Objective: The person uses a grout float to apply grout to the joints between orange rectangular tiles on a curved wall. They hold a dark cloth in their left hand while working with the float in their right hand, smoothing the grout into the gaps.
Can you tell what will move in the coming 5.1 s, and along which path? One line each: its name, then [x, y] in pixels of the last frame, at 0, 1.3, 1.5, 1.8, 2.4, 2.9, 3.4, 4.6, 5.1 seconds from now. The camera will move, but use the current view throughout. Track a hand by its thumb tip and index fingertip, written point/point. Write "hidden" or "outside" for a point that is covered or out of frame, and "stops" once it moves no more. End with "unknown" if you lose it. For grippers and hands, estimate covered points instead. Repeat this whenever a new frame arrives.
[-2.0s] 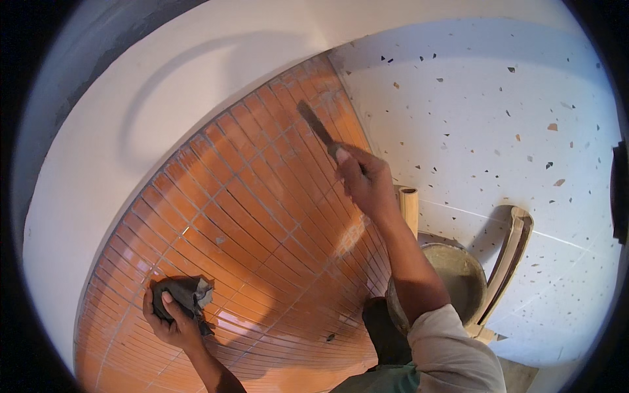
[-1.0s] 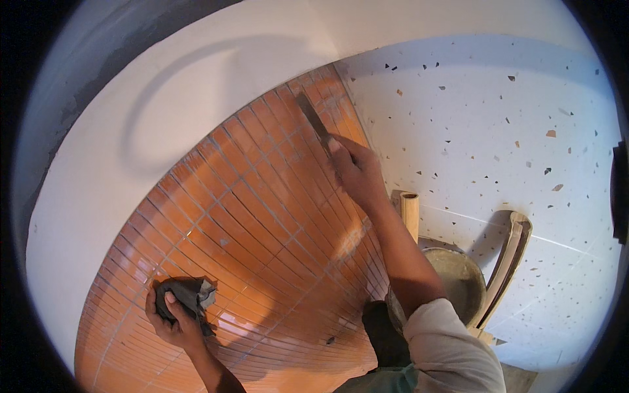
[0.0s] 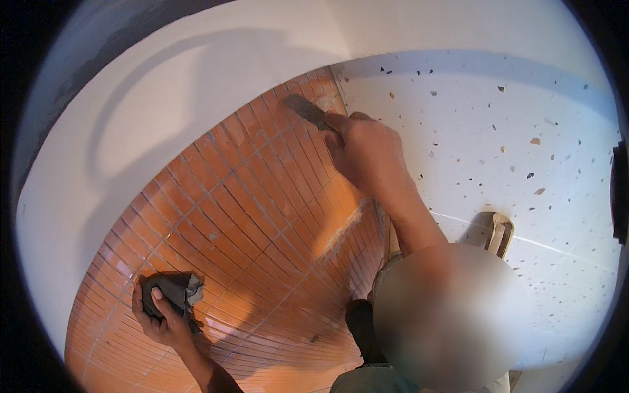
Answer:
metal putty knife: [318, 118] [299, 110] [289, 126] [294, 124] [294, 123] [315, 123] [328, 97] [345, 88] [340, 95]
right hand: [332, 132]/[332, 116] [309, 126]/[311, 114] [305, 146]/[311, 135] [307, 141]/[313, 134] [305, 142]/[310, 130] [329, 142]/[331, 134] [339, 110]/[344, 110] [350, 99]/[355, 93] [348, 107]/[351, 100]

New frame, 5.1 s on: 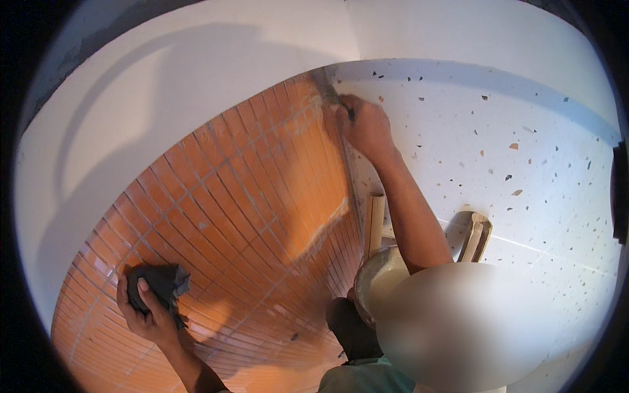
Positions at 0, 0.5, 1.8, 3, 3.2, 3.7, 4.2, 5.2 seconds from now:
metal putty knife: [331, 95] [332, 113] [343, 94] [333, 99] [337, 109] [333, 95] [334, 99] [325, 115]
right hand: [338, 107]/[341, 101] [340, 122]/[345, 114] [352, 101]/[345, 104] [337, 110]/[334, 109] [345, 122]/[350, 114] [336, 108]/[345, 98] [344, 124]/[344, 105] [331, 136]/[333, 131]

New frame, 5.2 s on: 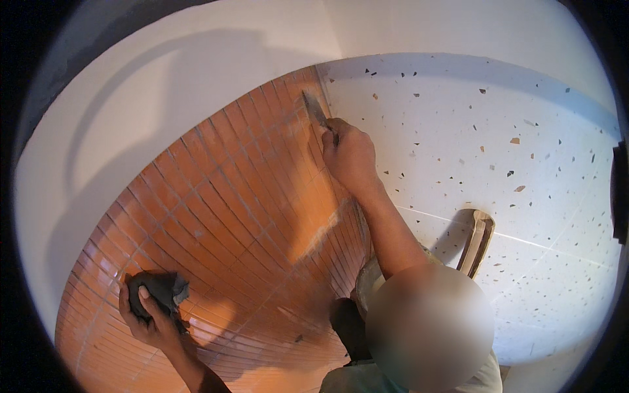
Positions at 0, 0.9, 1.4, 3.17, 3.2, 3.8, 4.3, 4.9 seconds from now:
metal putty knife: [318, 116] [324, 130] [327, 128] [293, 187] [291, 181] [289, 185] [285, 188] [279, 181]
right hand: [325, 136]/[328, 131] [336, 152]/[337, 142] [335, 148]/[338, 139] [307, 207]/[307, 187] [305, 208]/[305, 188] [303, 206]/[298, 192] [299, 193]/[288, 190] [291, 191]/[281, 190]

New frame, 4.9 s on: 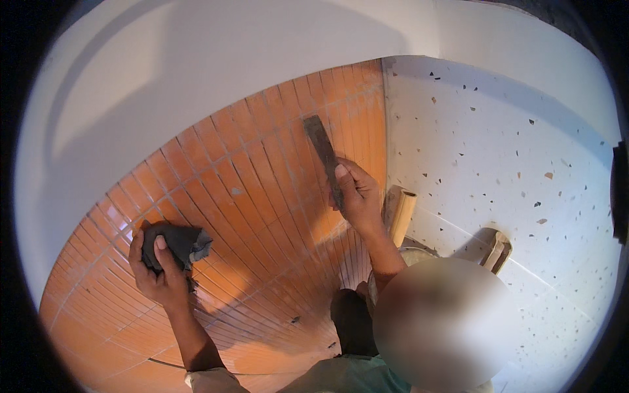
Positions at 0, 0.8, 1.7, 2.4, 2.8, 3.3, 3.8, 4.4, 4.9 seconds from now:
metal putty knife: [327, 158] [340, 174] [335, 158] [344, 148] [344, 153] [359, 166] [354, 147] [371, 134] [374, 128]
right hand: [338, 171]/[327, 167] [351, 186]/[339, 181] [345, 164]/[332, 164] [355, 160]/[344, 158] [355, 156]/[341, 156] [368, 167]/[357, 164] [362, 155]/[351, 153] [380, 137]/[369, 137] [386, 138]/[382, 137]

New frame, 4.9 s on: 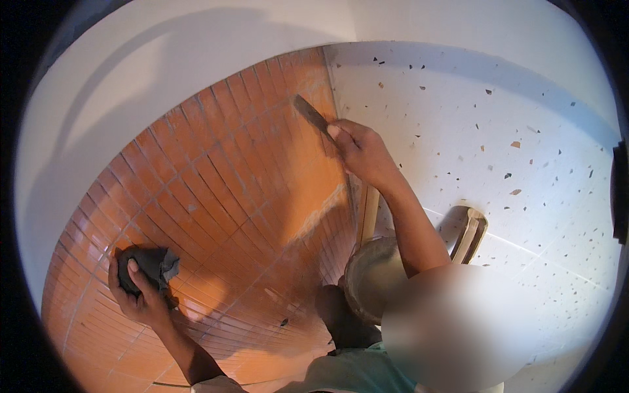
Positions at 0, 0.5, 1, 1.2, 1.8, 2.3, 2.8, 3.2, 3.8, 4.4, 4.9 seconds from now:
metal putty knife: [320, 123] [327, 158] [326, 144] [321, 139] [308, 125] [325, 123] [330, 123] [325, 121] [330, 113] [333, 139] [335, 134]
left hand: [127, 263]/[111, 257] [128, 268]/[112, 263] [130, 271]/[115, 268] [129, 274]/[113, 271] [131, 275]/[114, 270] [132, 278]/[116, 272] [134, 276]/[118, 272] [137, 275]/[120, 271] [133, 278]/[120, 275] stops
right hand: [333, 131]/[331, 130] [336, 158]/[327, 166] [334, 141]/[327, 155] [330, 141]/[323, 154] [319, 127]/[308, 138] [333, 132]/[327, 124] [342, 125]/[337, 118] [332, 132]/[329, 127] [338, 121]/[332, 123] [339, 143]/[330, 146] [341, 140]/[332, 140]

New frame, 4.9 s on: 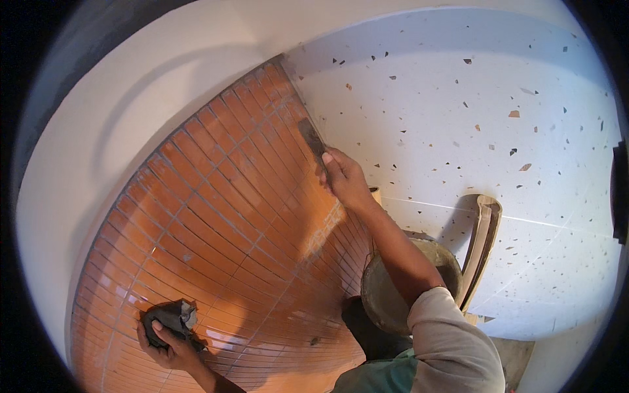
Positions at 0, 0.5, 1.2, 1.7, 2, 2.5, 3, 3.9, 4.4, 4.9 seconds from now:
metal putty knife: [318, 149] [309, 131] [345, 184] [244, 268] [223, 270] [214, 256] [207, 262] [211, 241] [233, 263] [203, 280]
dark cloth: [170, 322] [169, 320] [171, 324] [211, 330] [223, 333] [221, 334] [224, 331] [222, 332] [222, 334] [223, 329]
left hand: [151, 324]/[138, 321] [151, 324]/[137, 320] [162, 325]/[138, 318] [202, 335]/[187, 329] [215, 338]/[200, 332] [214, 337]/[197, 333] [217, 335]/[203, 331] [214, 338]/[200, 333] [213, 340]/[199, 335] [222, 336]/[209, 331]
right hand: [325, 154]/[317, 156] [317, 150]/[321, 137] [352, 201]/[353, 184] [259, 282]/[252, 267] [246, 294]/[230, 268] [231, 278]/[215, 250] [212, 272]/[205, 253] [223, 254]/[218, 237] [251, 272]/[248, 260] [221, 293]/[216, 281]

